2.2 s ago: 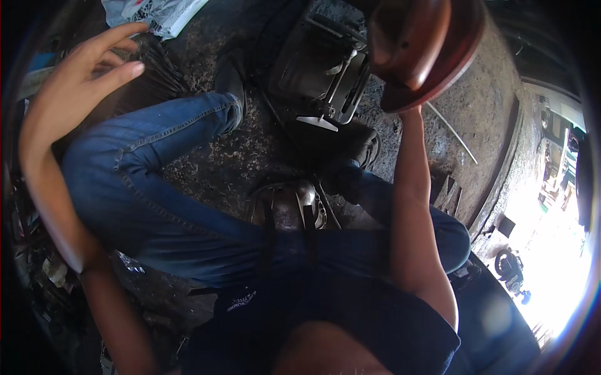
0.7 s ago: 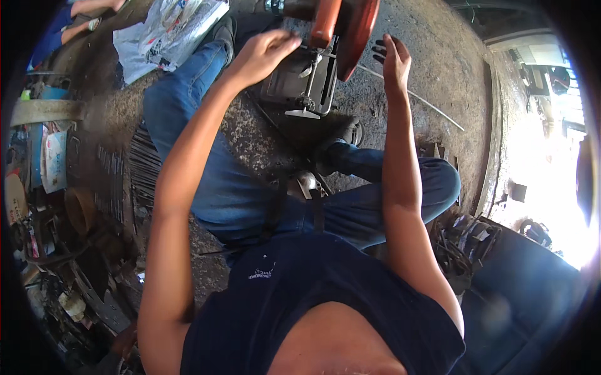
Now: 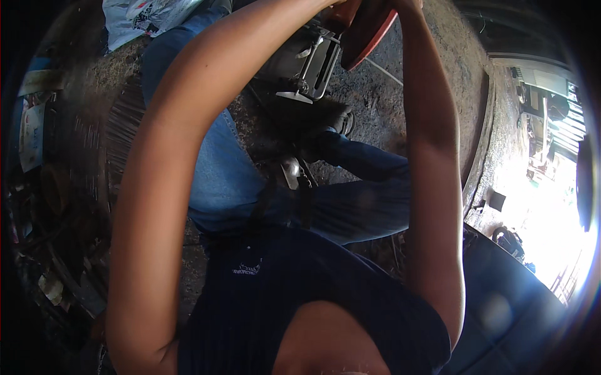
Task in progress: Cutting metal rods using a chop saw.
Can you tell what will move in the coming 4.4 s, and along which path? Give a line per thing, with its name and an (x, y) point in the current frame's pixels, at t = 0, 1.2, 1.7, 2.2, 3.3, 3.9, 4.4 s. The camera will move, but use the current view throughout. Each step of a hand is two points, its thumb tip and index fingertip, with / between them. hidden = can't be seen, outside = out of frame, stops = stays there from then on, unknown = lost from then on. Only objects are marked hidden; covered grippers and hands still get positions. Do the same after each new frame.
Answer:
red chop saw head with handle and blade guard: (362, 23) (352, 38) (347, 39) (343, 42) (347, 43) (346, 49) (341, 49)
left hand: outside (351, 7)/(330, 4) (353, 24)/(337, 27) (335, 34)/(323, 35) (331, 48)/(327, 48) (333, 45)/(327, 44) (330, 50)/(324, 48)
right hand: outside outside outside outside/(394, 1) (376, 1)/outside (378, 0)/outside (374, 5)/(396, 2)

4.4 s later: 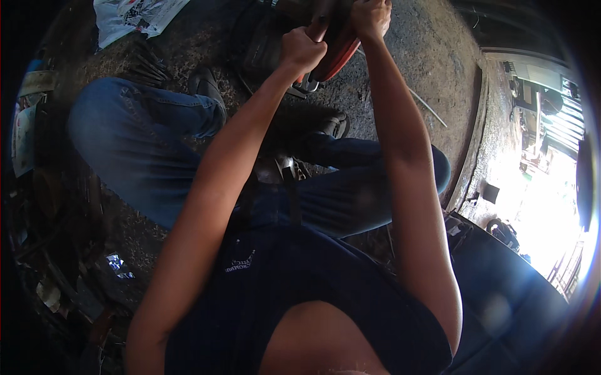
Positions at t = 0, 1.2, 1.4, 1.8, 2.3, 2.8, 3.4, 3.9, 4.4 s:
right hand: outside (355, 16)/(382, 8) (355, 17)/(382, 9) (353, 18)/(380, 9) (351, 18)/(378, 11) (353, 20)/(379, 12) (350, 20)/(377, 14) (354, 22)/(381, 16) (353, 21)/(378, 11)

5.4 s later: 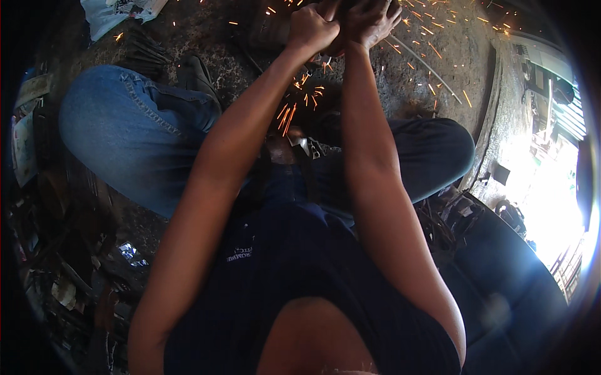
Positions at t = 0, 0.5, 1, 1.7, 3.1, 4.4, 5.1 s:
red chop saw head with handle and blade guard: (342, 21) (344, 25) (342, 26) (341, 27) (342, 30) (364, 15) (357, 5)
left hand: (335, 11)/(321, 12) (341, 13)/(327, 15) (340, 14)/(323, 15) (337, 17)/(322, 15) (336, 21)/(323, 18) outside outside
right hand: outside outside outside outside (371, 1)/outside outside outside

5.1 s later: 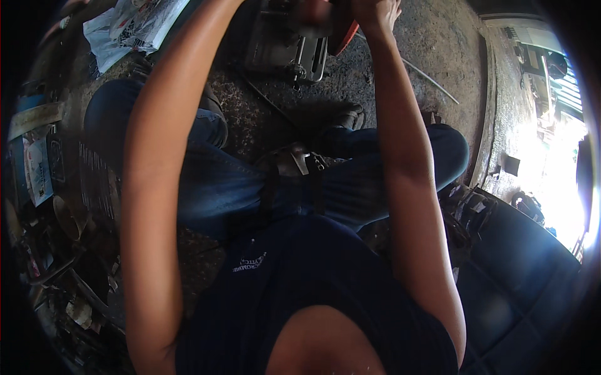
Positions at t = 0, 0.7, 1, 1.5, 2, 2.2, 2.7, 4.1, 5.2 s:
red chop saw head with handle and blade guard: (333, 19) (342, 5) stops
metal vise screw T-handle: (296, 82) (295, 80) (305, 87) (309, 90) (307, 87) (298, 83) hidden hidden hidden
right hand: outside (283, 74)/(289, 76) (300, 93)/(303, 98) (295, 117)/(298, 115) (300, 101)/(297, 106) (279, 93)/(280, 95) (277, 39)/(284, 35) (295, 29)/(299, 28) (285, 23)/(290, 19)

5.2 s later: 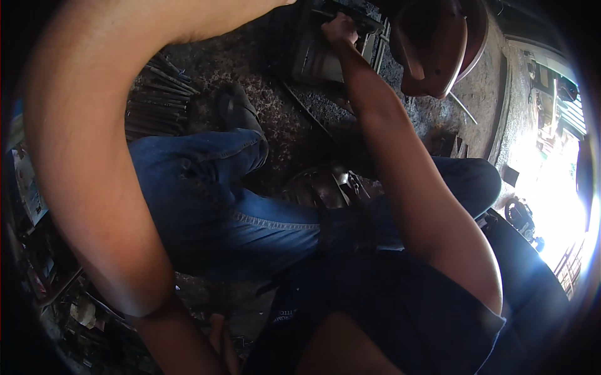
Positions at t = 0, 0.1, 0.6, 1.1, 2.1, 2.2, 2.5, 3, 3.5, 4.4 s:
right hand: (331, 23)/(336, 19) (333, 22)/(337, 17) (342, 23)/(344, 20) (313, 106)/(313, 107) (344, 112)/(345, 111) (344, 112)/(347, 108) (345, 110)/(350, 105) (361, 106)/(361, 104) (355, 96)/(355, 94) (329, 31)/(331, 30)

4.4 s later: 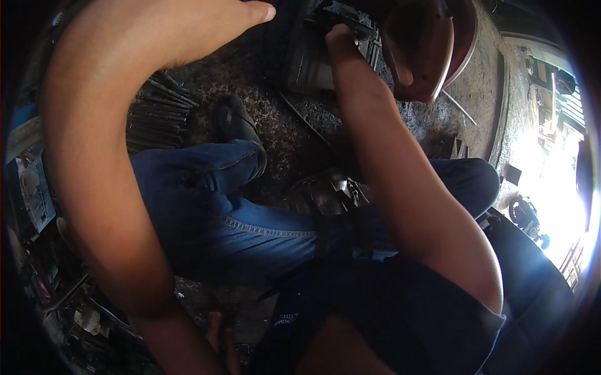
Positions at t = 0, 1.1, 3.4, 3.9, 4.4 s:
short metal rod: hidden hidden (339, 26) (322, 30) (306, 38)
right hand: (326, 39)/(329, 38) (334, 43)/(344, 36) (330, 31)/(330, 28) (320, 38)/(319, 32) (312, 38)/(308, 36)

